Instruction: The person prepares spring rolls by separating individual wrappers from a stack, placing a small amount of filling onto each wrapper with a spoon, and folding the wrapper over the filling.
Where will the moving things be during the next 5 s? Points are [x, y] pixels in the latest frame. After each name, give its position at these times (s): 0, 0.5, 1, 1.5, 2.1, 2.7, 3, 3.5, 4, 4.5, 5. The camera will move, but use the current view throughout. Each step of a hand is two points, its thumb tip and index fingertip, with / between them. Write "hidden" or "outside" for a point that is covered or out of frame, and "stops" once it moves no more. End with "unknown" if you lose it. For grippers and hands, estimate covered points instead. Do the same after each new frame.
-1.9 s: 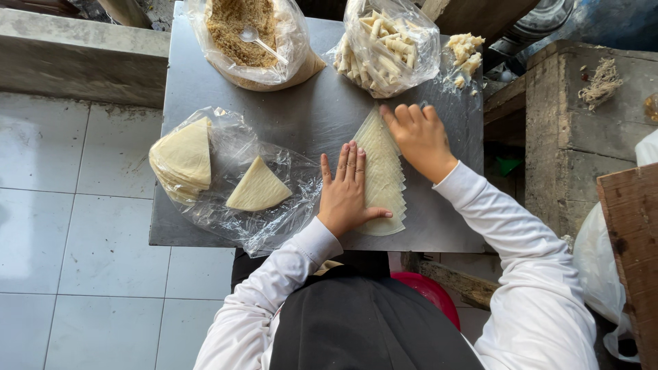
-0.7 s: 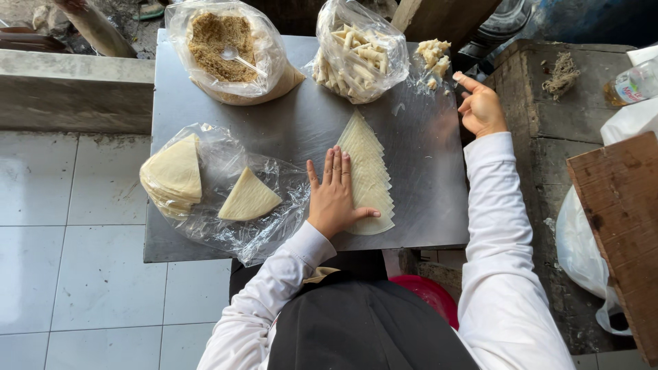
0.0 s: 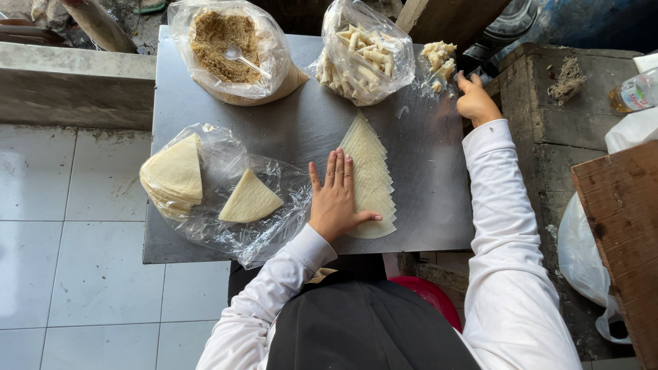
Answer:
clear plastic spoon: [245, 61] [245, 61] [245, 61] [245, 54] [237, 48] [244, 49] [270, 63] [388, 193] [382, 222] [381, 225] [394, 230]
left hand: [382, 220]/[344, 157] [382, 220]/[345, 157] [358, 230]/[348, 190] [350, 241]/[349, 218] [347, 238]/[347, 219] [346, 237]/[349, 215] [347, 240]/[349, 217] [345, 235]/[342, 211] [345, 230]/[347, 210] [346, 228]/[344, 205] [348, 223]/[346, 203]
right hand: [466, 109]/[458, 73] [481, 91]/[476, 58] [299, 91]/[297, 63] [247, 59]/[248, 45] [252, 48]/[255, 38] [263, 49]/[265, 40] [298, 69]/[303, 59] [416, 198]/[418, 190] [409, 227]/[410, 219] [405, 229]/[408, 222] [415, 234]/[415, 231]

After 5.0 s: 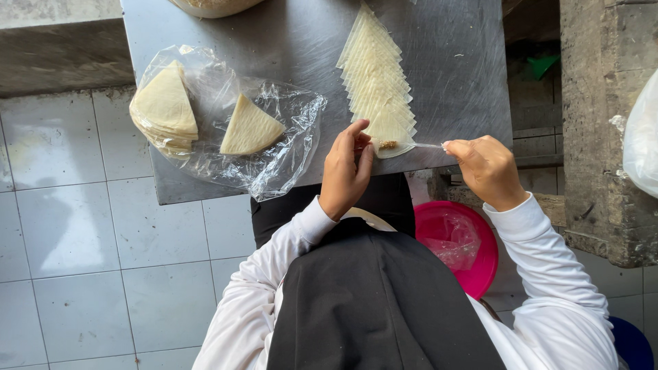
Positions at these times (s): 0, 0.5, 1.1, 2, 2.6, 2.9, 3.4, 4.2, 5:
clear plastic spoon: [424, 146] [435, 89] outside stops
left hand: [369, 146]/[365, 121] [372, 148]/[373, 122] [376, 150]/[378, 125] [378, 146]/[382, 123] [375, 163]/[384, 136] [376, 152]/[382, 133] [376, 149]/[382, 132] [376, 145]/[380, 122] [376, 133]/[373, 115]
right hand: [449, 150]/[449, 144] [458, 107]/[471, 101] outside [404, 144]/[409, 140] [392, 153]/[389, 145] [387, 163]/[385, 146] [385, 157]/[385, 145] [391, 144]/[394, 135] [389, 133]/[393, 127]

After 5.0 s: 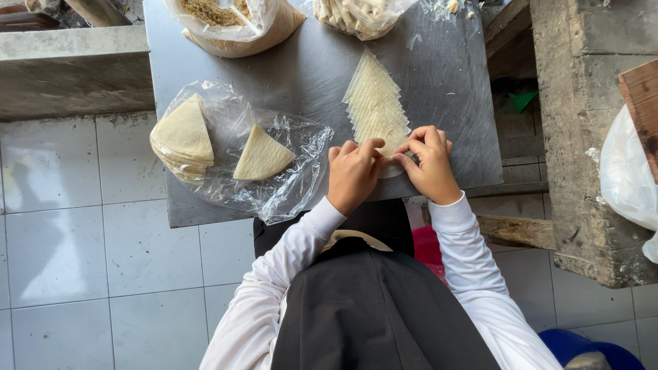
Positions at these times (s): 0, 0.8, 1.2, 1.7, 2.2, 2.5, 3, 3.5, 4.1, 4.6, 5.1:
clear plastic spoon: [241, 16] [241, 16] [241, 16] [241, 16] [241, 16] [241, 16] [241, 16] [241, 16] outside outside outside
triangular spring roll wrapper: [389, 155] [389, 151] [389, 154] [389, 154] [386, 152] [387, 149] [406, 97] hidden hidden hidden hidden
left hand: [384, 159]/[382, 142] [381, 148]/[381, 131] [381, 155]/[385, 140] [380, 157]/[383, 139] [379, 148]/[367, 122] [377, 144]/[365, 117] [377, 172]/[369, 142] [372, 173]/[368, 146] [379, 173]/[374, 147] [377, 170]/[375, 151] [375, 167]/[369, 149]
right hand: [395, 159]/[399, 154] [392, 151]/[398, 146] [394, 155]/[397, 151] [395, 159]/[396, 152] [390, 149]/[399, 140] [390, 142]/[398, 136] [417, 103]/[418, 102] outside outside outside outside

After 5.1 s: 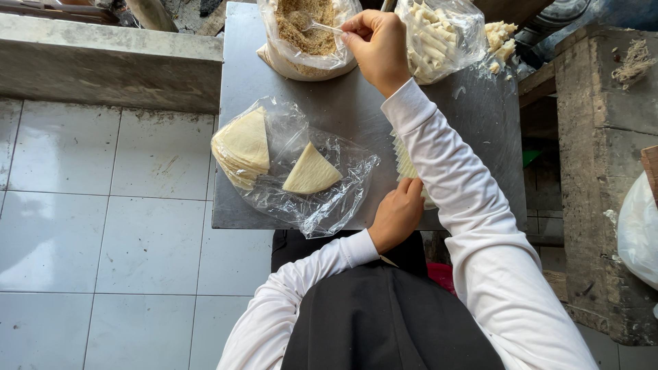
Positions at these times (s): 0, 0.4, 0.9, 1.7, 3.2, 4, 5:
clear plastic spoon: [323, 27] [331, 20] [434, 85] [453, 206] [337, 53] stops
left hand: [424, 200]/[422, 183] [419, 202]/[416, 171] [417, 206]/[417, 177] [419, 205]/[413, 175] [415, 204]/[420, 176] [418, 205]/[418, 176] [426, 211]/[435, 186]
right hand: [342, 32]/[343, 28] [362, 30]/[362, 28] [471, 103]/[469, 97] [484, 216]/[482, 211] unknown

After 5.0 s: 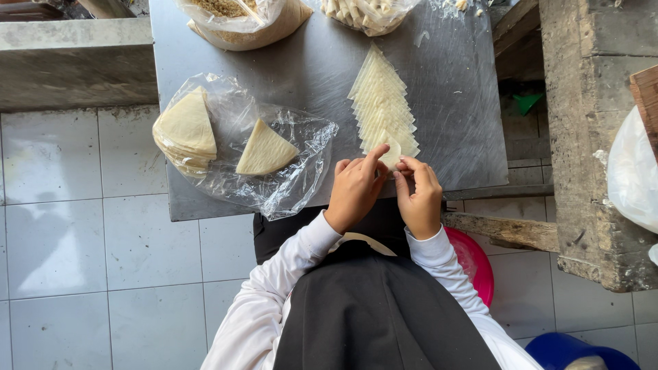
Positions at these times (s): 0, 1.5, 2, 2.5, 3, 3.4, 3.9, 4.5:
left hand: [384, 174]/[387, 146] [381, 159]/[381, 133] [381, 163]/[385, 142] [381, 155]/[374, 133] [380, 156]/[381, 138] [379, 154]/[382, 136] [380, 153]/[375, 133] [377, 147]/[365, 120]
right hand: [397, 170]/[401, 159] [387, 160]/[391, 151] [396, 161]/[397, 156] [386, 158]/[398, 150] [393, 155]/[396, 150] [392, 157]/[395, 149] [392, 154]/[398, 147] [388, 143]/[400, 134]

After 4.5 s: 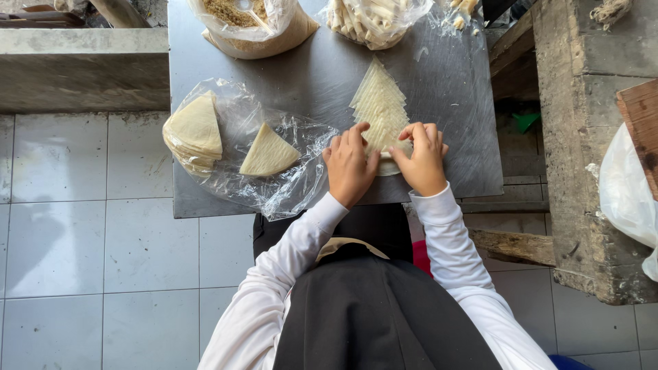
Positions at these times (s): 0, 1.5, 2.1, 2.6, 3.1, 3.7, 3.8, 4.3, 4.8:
clear plastic spoon: [256, 17] [241, 11] outside outside [250, 1] outside [302, 2] [414, 142] [400, 156]
left hand: [377, 152]/[367, 126] [368, 167]/[361, 135] [366, 170]/[361, 139] [361, 167]/[366, 141] [367, 169]/[364, 140] [364, 169]/[362, 141] [364, 169]/[361, 141] [361, 164]/[354, 136] [359, 167]/[352, 142]
right hand: [389, 150]/[400, 141] [256, 33]/[263, 18] outside outside outside outside [342, 2]/outside [447, 141]/[442, 136] [424, 157]/[421, 153]

